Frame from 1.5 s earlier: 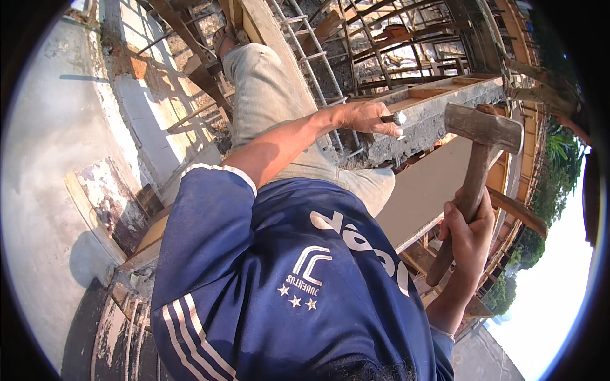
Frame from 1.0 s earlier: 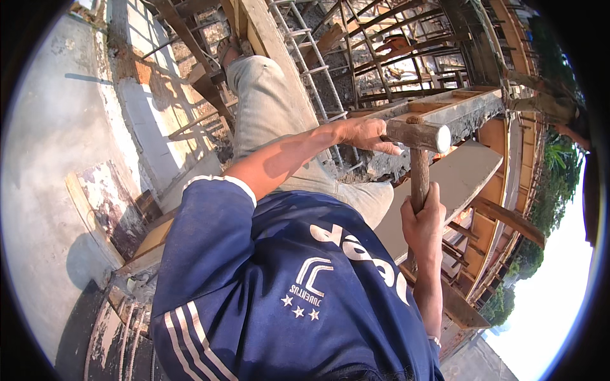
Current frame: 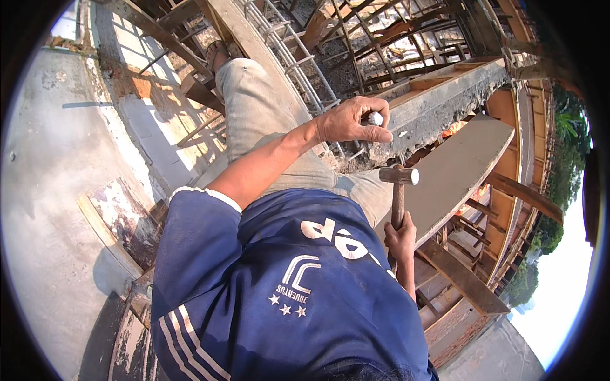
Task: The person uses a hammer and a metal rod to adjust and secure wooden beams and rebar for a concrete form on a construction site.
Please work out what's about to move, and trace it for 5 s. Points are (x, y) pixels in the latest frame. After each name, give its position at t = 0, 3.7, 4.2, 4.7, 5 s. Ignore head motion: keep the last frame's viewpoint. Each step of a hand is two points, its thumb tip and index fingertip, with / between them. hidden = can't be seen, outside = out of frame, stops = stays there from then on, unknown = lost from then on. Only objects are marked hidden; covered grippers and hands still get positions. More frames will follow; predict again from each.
wooden-handled sledge hammer: (397, 205) (455, 162) (393, 170) (556, 241) (409, 172)
ribbed metal chisel rod: (368, 121) (363, 120) (357, 129) (363, 122) (362, 136)
left hand: (391, 142)/(377, 133) (379, 127)/(361, 129) (381, 137)/(376, 138) (384, 132)/(364, 133) (379, 148)/(370, 143)
right hand: (388, 223)/(394, 221) (433, 196)/(438, 189) (390, 197)/(397, 193) unknown

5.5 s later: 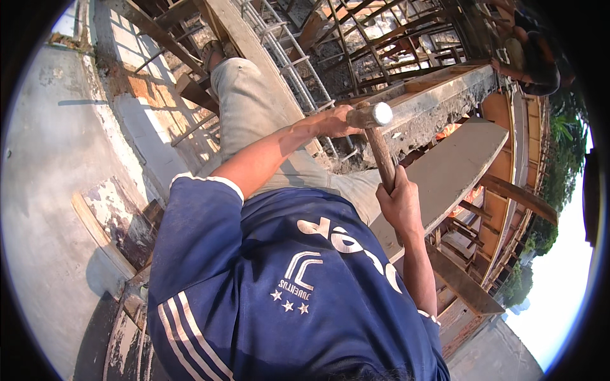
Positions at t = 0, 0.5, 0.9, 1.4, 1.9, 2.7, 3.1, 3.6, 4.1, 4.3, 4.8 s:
wooden-handled sledge hammer: (382, 157) (375, 206) (368, 204) (368, 205) (364, 204) (367, 202) (523, 205) (444, 109) (421, 126) (413, 132) (495, 176)
ribbed metal chisel rod: (353, 142) (348, 148) (359, 121) (383, 52) (423, 87) (413, 108) (374, 84) (389, 92) (402, 101) (373, 124) (373, 76)
left hand: (367, 130)/(362, 128) (365, 163)/(350, 152) (365, 82)/(341, 106) unknown
right hand: (385, 186)/(393, 180) (365, 230)/(369, 228) (361, 222)/(361, 220) (361, 220)/(360, 222) (358, 218)/(358, 220) (359, 215)/(360, 217) (501, 208)/(502, 192) (452, 130)/(459, 122) unknown

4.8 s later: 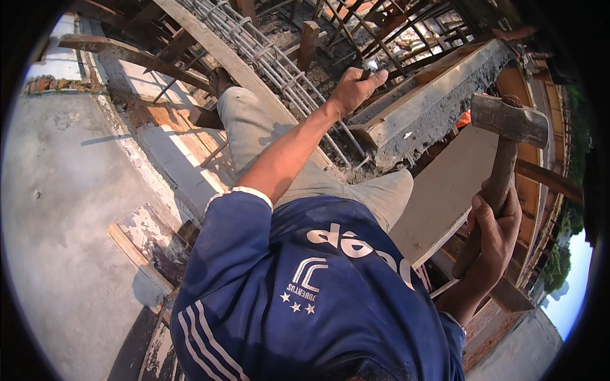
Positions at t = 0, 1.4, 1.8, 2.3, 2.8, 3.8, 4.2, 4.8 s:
wooden-handled sledge hammer: (500, 171) (540, 171) (415, 137) (379, 204) (375, 206) (389, 173) (401, 184) (402, 177)
ribbed metal chisel rod: (362, 81) (366, 96) (365, 99) (352, 83) (497, 174) (358, 170) (380, 179) (334, 110)
left hand: (385, 75)/(364, 94) (383, 96)/(369, 106) (382, 101)/(369, 109) (370, 69)/(357, 85) (511, 247)/(484, 206) (274, 197)/(314, 156) (364, 204)/(352, 166) (281, 21)/(303, 54)
right hand: (478, 195)/(485, 181) (541, 123)/(544, 116) (413, 160)/(421, 156) (374, 211)/(373, 212) (373, 205)/(373, 211) (389, 166)/(386, 170) (409, 157)/(420, 156) (457, 200)/(476, 173)

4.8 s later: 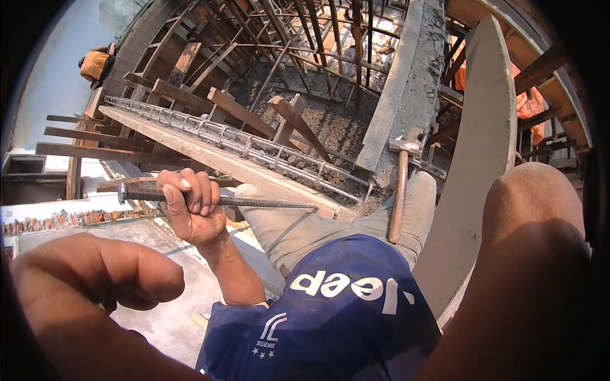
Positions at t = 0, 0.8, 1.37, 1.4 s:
ribbed metal chisel rod: (217, 200) (194, 210) (191, 216) (196, 213)
left hand: (161, 190)/(184, 188) (166, 212)/(188, 204) stops
right hand: (255, 219)/(248, 194) (352, 201)/(341, 185) (327, 168)/(323, 157) (329, 168)/(325, 158)

